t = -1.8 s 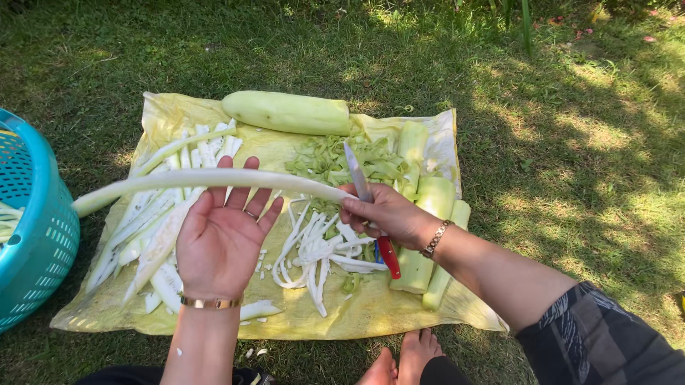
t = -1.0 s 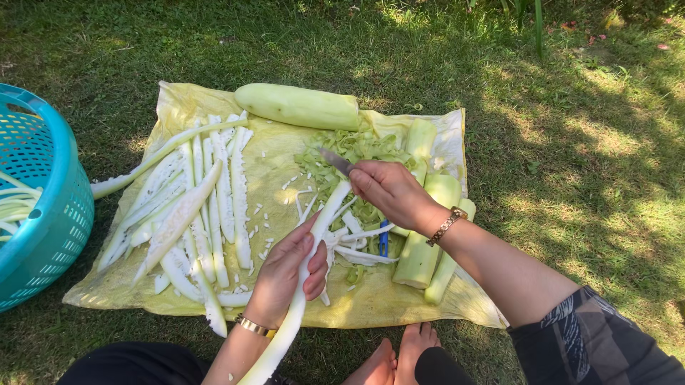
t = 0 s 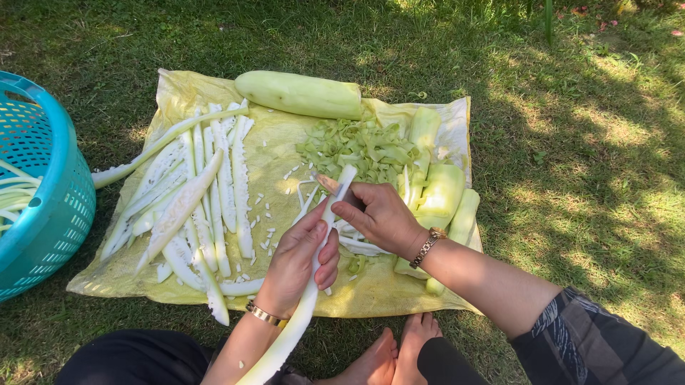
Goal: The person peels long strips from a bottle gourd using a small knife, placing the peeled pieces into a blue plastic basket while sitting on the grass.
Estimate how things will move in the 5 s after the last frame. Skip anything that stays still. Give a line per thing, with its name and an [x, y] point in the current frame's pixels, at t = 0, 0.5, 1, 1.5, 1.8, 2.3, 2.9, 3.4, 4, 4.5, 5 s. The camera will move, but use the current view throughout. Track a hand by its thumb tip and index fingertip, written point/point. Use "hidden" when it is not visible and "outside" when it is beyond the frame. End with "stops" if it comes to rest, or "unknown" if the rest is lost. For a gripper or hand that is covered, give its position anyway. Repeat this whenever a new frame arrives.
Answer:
small red-handled knife: [355, 199] [351, 180] [363, 179] [352, 200] [341, 209] [355, 183] [339, 213] [359, 190] [332, 213] [329, 219] [365, 230]
long smooth gourd strip: [311, 278] [303, 269] [314, 265] [312, 257] [311, 253] [327, 229] [320, 230] [326, 220] [320, 221] [322, 209] [327, 205]
left hand: [320, 226]/[335, 199] [319, 243]/[332, 204] [317, 252]/[336, 217] [317, 239]/[334, 206] [321, 224]/[336, 198] [331, 243]/[338, 209] [330, 229]/[339, 219] [325, 240]/[335, 212] [328, 229]/[336, 211] [316, 217]/[324, 192] [331, 215]/[326, 182]
right hand: [333, 207]/[352, 211] [349, 178]/[356, 207] [350, 207]/[374, 199] [331, 227]/[362, 217] [327, 217]/[344, 223] [351, 179]/[365, 209] [326, 218]/[344, 230] [335, 208]/[369, 210] [327, 207]/[333, 231] [316, 228]/[333, 241] [339, 174]/[338, 187]

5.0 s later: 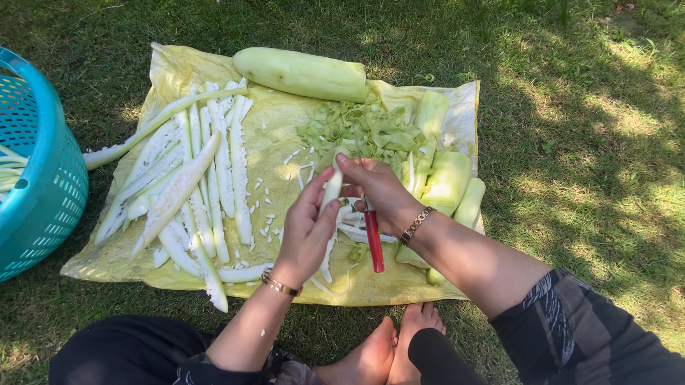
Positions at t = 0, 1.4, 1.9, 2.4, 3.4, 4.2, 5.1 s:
small red-handled knife: [369, 219] [387, 113] [411, 135] [397, 147] [387, 152] [349, 171] [335, 186]
long smooth gourd strip: [331, 192] [339, 166] [341, 185] [338, 189] [342, 182] [345, 171] [334, 185]
left hand: [335, 203]/[329, 169] [336, 181]/[339, 145] [343, 196]/[354, 155] [341, 199]/[349, 161] [319, 214]/[326, 177] [331, 204]/[332, 164] [333, 198]/[335, 163]
right hand: [344, 160]/[342, 174] [386, 112]/[384, 132] [353, 193]/[398, 136] [351, 189]/[391, 155] [363, 169]/[366, 119] [347, 172]/[339, 171] [340, 189]/[338, 195]

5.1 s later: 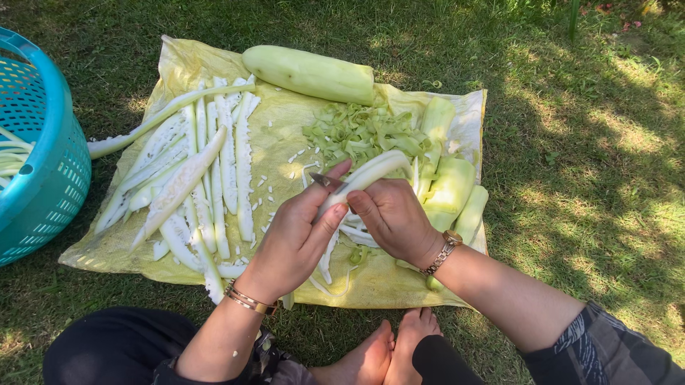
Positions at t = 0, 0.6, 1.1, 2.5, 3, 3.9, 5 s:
small red-handled knife: [345, 191] [376, 184] [344, 189] [380, 190] [347, 199] [342, 181] [39, 142]
long smooth gourd strip: [345, 190] [354, 185] [351, 183] [364, 184] [358, 189] [299, 172] outside
left hand: [345, 204]/[348, 169] [328, 219]/[338, 185] [339, 213]/[342, 178] [332, 218]/[342, 191] [338, 212]/[345, 191] [286, 213]/[292, 204] [0, 210]/[36, 207]
right hand: [350, 195]/[347, 200] [345, 206]/[355, 161] [351, 195]/[351, 205] [344, 212]/[358, 163] [345, 207]/[341, 203] [306, 142]/[296, 143] outside/[12, 143]

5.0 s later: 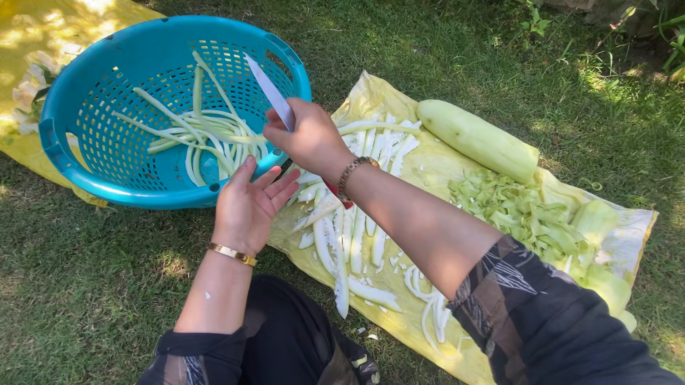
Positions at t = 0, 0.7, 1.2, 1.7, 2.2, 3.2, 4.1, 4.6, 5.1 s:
small red-handled knife: [291, 123] [455, 234] [459, 261] [472, 258] [499, 258] [569, 246] [526, 252] [540, 225] [522, 253]
gourd strip with ragged white pith: [359, 222] [359, 222] [374, 204] [492, 268] [539, 232] [608, 289] [584, 273] [585, 269] [569, 275]
left hand: [249, 160]/[263, 166] [376, 231]/[370, 219] [364, 243]/[348, 203] [462, 295]/[456, 266] [455, 212]/[469, 208] [491, 270]/[500, 253] [497, 257]/[506, 237] [495, 274]/[505, 246] [486, 280]/[492, 252]
right hand: [267, 131]/[274, 118] [433, 221]/[437, 215] [436, 253]/[435, 247] [443, 233]/[443, 240] [476, 250]/[480, 244] [516, 283]/[573, 257] [507, 257]/[512, 249] [552, 219]/[527, 248] [493, 270]/[509, 245]

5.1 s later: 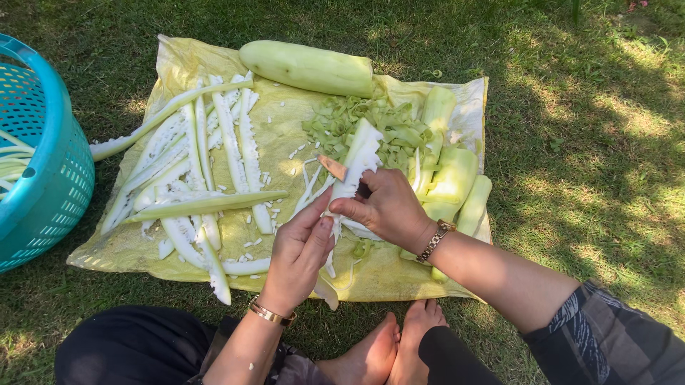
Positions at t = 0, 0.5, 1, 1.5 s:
small red-handled knife: [353, 182] [343, 193] [344, 167] [344, 186]
right hand: [329, 211]/[345, 178] [326, 208]/[356, 209] [346, 158]/[349, 192] [325, 215]/[332, 182]

